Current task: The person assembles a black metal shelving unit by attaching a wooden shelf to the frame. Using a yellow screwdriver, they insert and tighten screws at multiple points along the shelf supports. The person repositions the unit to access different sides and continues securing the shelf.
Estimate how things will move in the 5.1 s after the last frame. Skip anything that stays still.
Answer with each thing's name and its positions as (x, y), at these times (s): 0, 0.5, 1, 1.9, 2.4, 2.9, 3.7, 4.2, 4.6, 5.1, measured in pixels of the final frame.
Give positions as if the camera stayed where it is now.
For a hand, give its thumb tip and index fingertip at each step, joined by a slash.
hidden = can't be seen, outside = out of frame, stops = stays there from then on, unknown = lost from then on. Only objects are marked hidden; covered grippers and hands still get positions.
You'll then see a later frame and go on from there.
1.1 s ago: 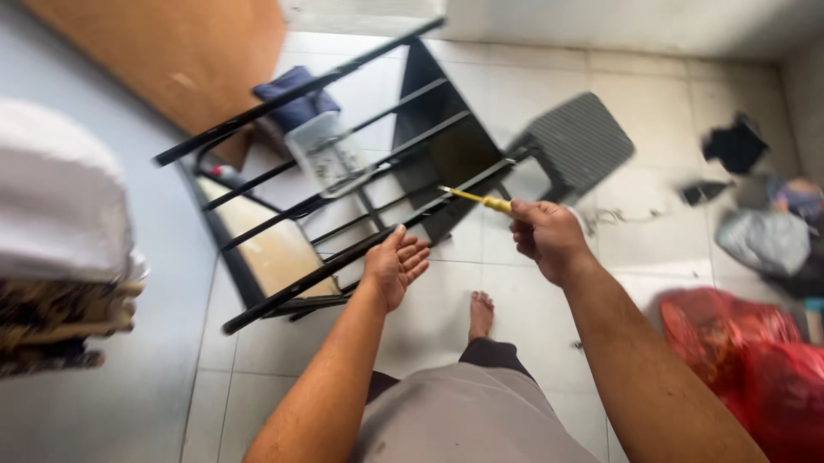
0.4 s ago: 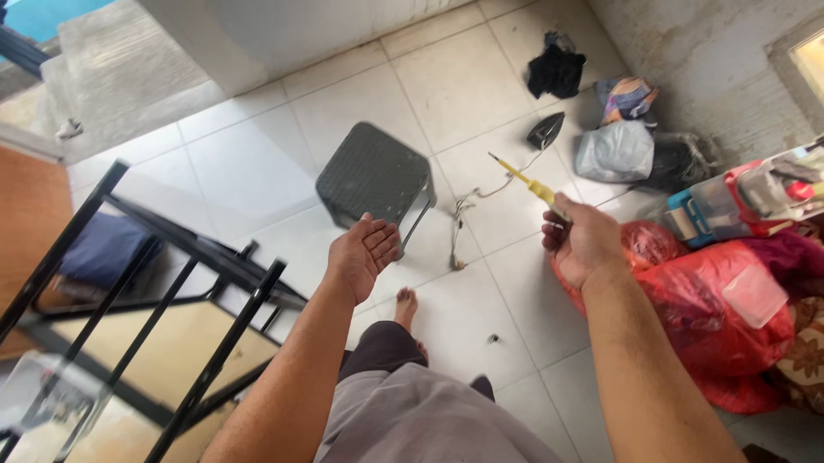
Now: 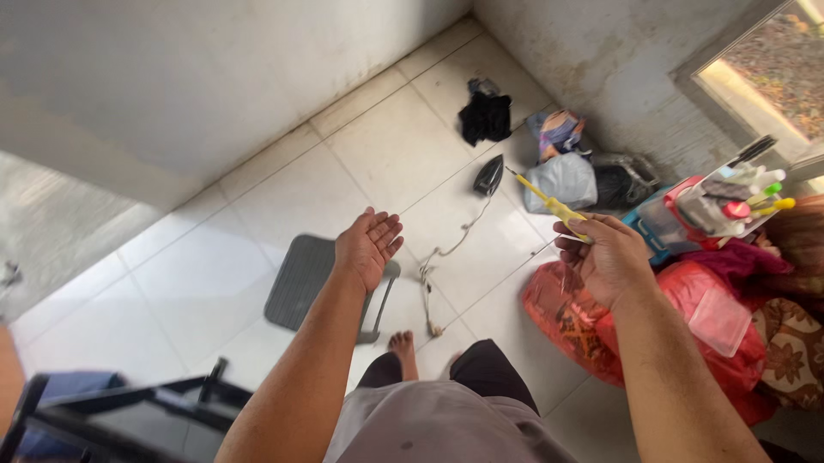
yellow screwdriver: (554, 206) (517, 32) outside outside outside outside outside outside outside outside
left hand: (371, 212)/(388, 217) (360, 75)/(377, 85) (210, 19)/(234, 31) outside outside outside outside outside outside outside
right hand: (577, 222)/(575, 218) (539, 36)/(535, 41) outside outside outside outside outside outside outside outside

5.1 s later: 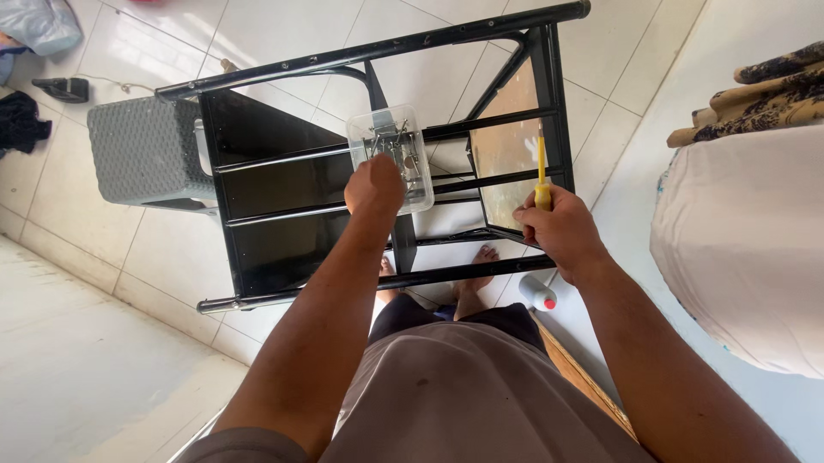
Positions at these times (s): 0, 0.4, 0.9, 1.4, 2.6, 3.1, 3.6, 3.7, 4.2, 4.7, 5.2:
yellow screwdriver: (542, 184) (539, 183) (524, 165) (527, 156) (559, 126) (627, 175) (705, 239) (715, 247) (701, 229) (678, 199) (664, 165)
long metal screw: hidden hidden hidden hidden (494, 150) (536, 183) (612, 229) (622, 236) (619, 226) (598, 196) (577, 168)
left hand: (388, 180)/(390, 179) (373, 144)/(369, 148) (368, 127)/(368, 133) (375, 139)/(373, 137) (480, 153)/(481, 138) (514, 169)/(515, 165) (586, 205)/(588, 202) (599, 211)/(601, 208) (594, 205)/(599, 200) (577, 174)/(583, 169) (548, 146)/(560, 138)
right hand: (516, 211)/(524, 209) (513, 211)/(520, 209) (501, 195)/(507, 191) (502, 187)/(508, 184) (513, 153)/(513, 147) (552, 197)/(560, 185) (657, 246)/(638, 237) (654, 254)/(646, 248) (657, 239)/(645, 235) (621, 219)/(620, 213) (609, 185)/(604, 180)

